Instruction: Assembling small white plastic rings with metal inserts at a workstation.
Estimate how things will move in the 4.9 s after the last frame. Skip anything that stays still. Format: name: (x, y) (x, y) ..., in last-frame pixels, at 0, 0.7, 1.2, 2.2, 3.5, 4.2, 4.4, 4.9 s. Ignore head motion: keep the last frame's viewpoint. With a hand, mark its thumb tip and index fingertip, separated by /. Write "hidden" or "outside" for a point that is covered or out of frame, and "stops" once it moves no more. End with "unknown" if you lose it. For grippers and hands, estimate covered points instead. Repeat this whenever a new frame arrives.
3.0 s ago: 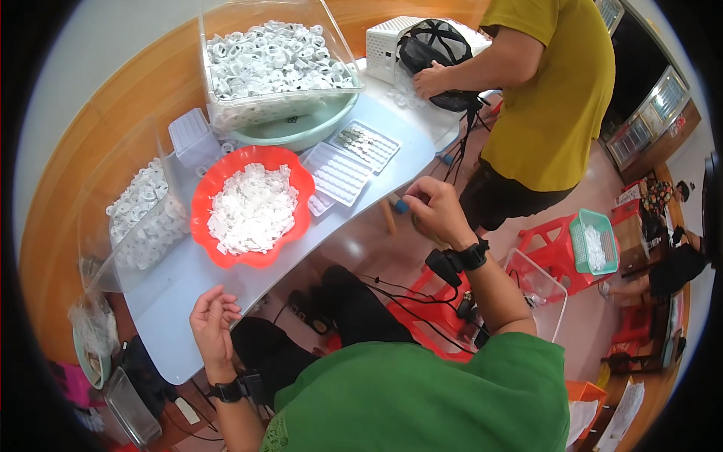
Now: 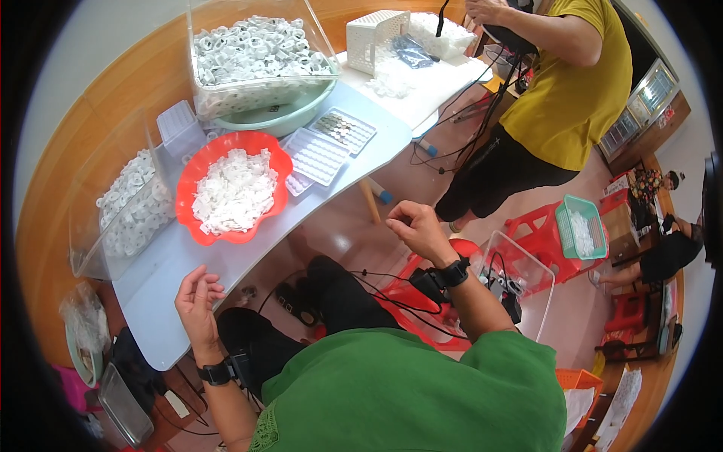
right hand: (390, 222)/(393, 221) (391, 226)/(394, 225) (391, 228)/(393, 228) (390, 236)/(391, 234) (386, 261)/(389, 261) (380, 260)/(383, 260) (370, 235)/(373, 234) (327, 123)/(330, 123)

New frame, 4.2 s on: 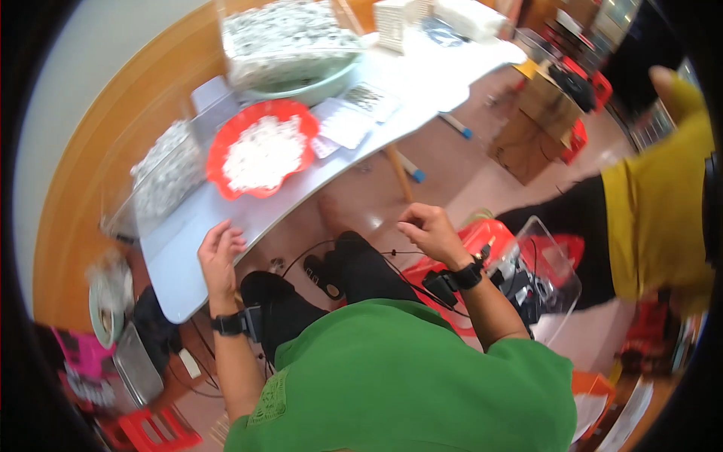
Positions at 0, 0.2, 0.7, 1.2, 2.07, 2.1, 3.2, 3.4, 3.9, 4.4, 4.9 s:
white plastic ring housing: hidden hidden hidden hidden (304, 36) (283, 71) (287, 249) (299, 254) (289, 234) (285, 229) (287, 234)
left hand: (227, 231)/(228, 220) (228, 234)/(230, 223) (231, 238)/(234, 227) (235, 245)/(235, 232) (237, 242)/(236, 228) (239, 241)/(238, 226) (276, 250)/(294, 238) (285, 251)/(303, 241) (278, 239)/(292, 225) (276, 234)/(286, 222) (282, 241)/(288, 225)
right hand: (400, 224)/(403, 225) (390, 198)/(393, 197) (349, 90)/(353, 90) (326, 34)/(329, 33) (312, 45)/(313, 43) (308, 71)/(308, 67) (303, 257)/(278, 232) (319, 253)/(287, 236) (392, 92)/(388, 92) (384, 95)/(382, 96) (371, 131)/(368, 130)

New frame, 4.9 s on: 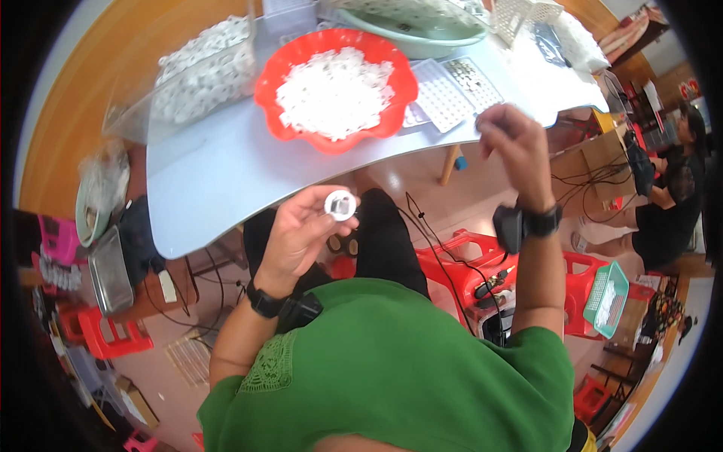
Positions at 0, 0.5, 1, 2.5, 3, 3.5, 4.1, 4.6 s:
white plastic ring housing: (340, 206) (337, 238) (339, 255) (340, 245) (339, 230) (305, 198) (301, 193) (329, 220)
small metal button cell: hidden (346, 239) (344, 258) (344, 248) (343, 234) (308, 199) (303, 195) (333, 222)
left hand: (332, 214)/(343, 193) (336, 253)/(339, 225) (342, 271)/(346, 244) (339, 259)/(346, 232) (337, 243)/(343, 220) (298, 208)/(308, 185) (293, 199)/(303, 182) (321, 232)/(329, 204)
right hand: (480, 129)/(477, 125) (361, 236)/(360, 234) (356, 254)/(365, 256) (357, 257)/(358, 244) (366, 243)/(361, 228) (493, 91)/(489, 87) (476, 84)/(473, 84) (444, 163)/(448, 159)

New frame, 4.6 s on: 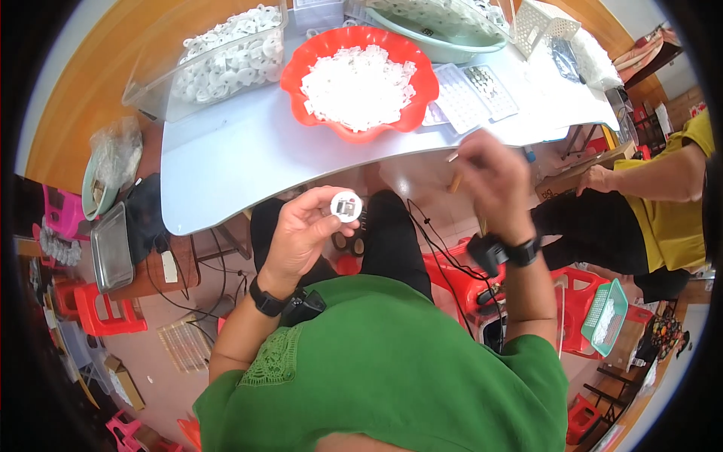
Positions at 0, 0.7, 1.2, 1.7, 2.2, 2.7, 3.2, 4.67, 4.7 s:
white plastic ring housing: (346, 207) (357, 255) (355, 257) (358, 255) (361, 251) (359, 251) (364, 249) (335, 217) (334, 218)
small metal button cell: (452, 157) (364, 259) (362, 268) (365, 269) (366, 263) (365, 261) hidden (336, 225) (335, 226)
left hand: (336, 218)/(347, 192) (358, 268)/(364, 243) (356, 270)/(365, 247) (359, 267)/(370, 248) (362, 263)/(372, 246) (361, 261)/(371, 245) (363, 259)/(372, 245) (328, 232)/(340, 205) (329, 233)/(340, 206)
right hand: (462, 161)/(466, 157) (374, 255)/(380, 257) (373, 258)/(376, 258) (373, 258)/(383, 258) (377, 255)/(379, 256) (376, 252)/(377, 253) (368, 249)/(371, 240) (342, 219)/(350, 201) (339, 221)/(345, 204)

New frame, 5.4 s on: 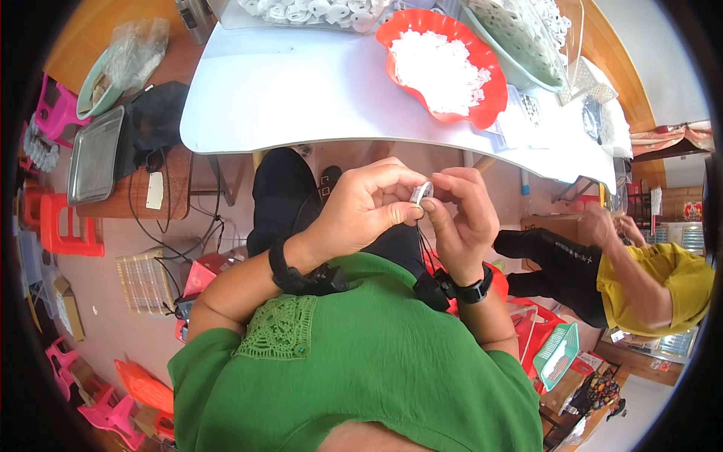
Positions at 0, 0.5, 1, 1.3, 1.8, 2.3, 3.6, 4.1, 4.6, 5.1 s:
white plastic ring housing: (421, 194) (422, 206) (417, 206) (415, 206) (389, 163) (333, 107) (350, 123) (368, 132) (380, 139) (389, 142)
left hand: (416, 212)/(429, 189) (422, 223)/(435, 197) (418, 223)/(429, 197) (418, 221)/(431, 198) (383, 169)/(398, 143) (327, 110)/(345, 93) (338, 125)/(358, 107) (355, 134)/(375, 119) (365, 139)/(384, 125) (375, 142)/(394, 127)
right hand: (425, 199)/(437, 186) (433, 213)/(440, 208) (431, 212)/(438, 210) (427, 213)/(433, 210) (462, 171)/(469, 169) (447, 90)/(445, 85) (451, 98)/(447, 96) (456, 95)/(460, 94) (449, 96)/(451, 92) (464, 109)/(466, 107)

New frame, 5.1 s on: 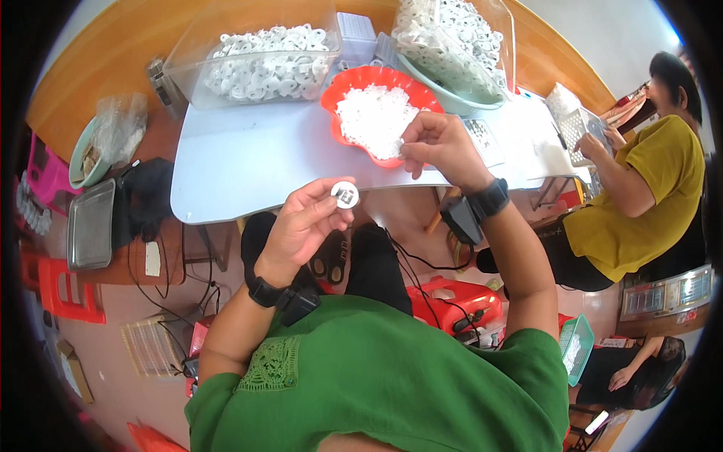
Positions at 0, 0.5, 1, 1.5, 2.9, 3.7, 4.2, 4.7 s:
white plastic ring housing: (345, 194) (361, 221) (369, 236) (365, 237) (356, 232) (466, 73) hidden hidden
small white plastic cover: (400, 144) (400, 216) (377, 237) (368, 241) (357, 226) hidden hidden hidden
left hand: (332, 197)/(348, 181) (354, 232)/(369, 205) (358, 243)/(373, 218) (357, 246)/(371, 221) (350, 232)/(359, 212) (287, 163)/(292, 150) (264, 163)/(266, 158) (263, 167)/(266, 165)
right hand: (404, 152)/(406, 150) (413, 222)/(406, 211) (394, 233)/(383, 229) (385, 238)/(387, 234) (363, 232)/(372, 232) (466, 80)/(466, 76) outside (448, 33)/(445, 26)

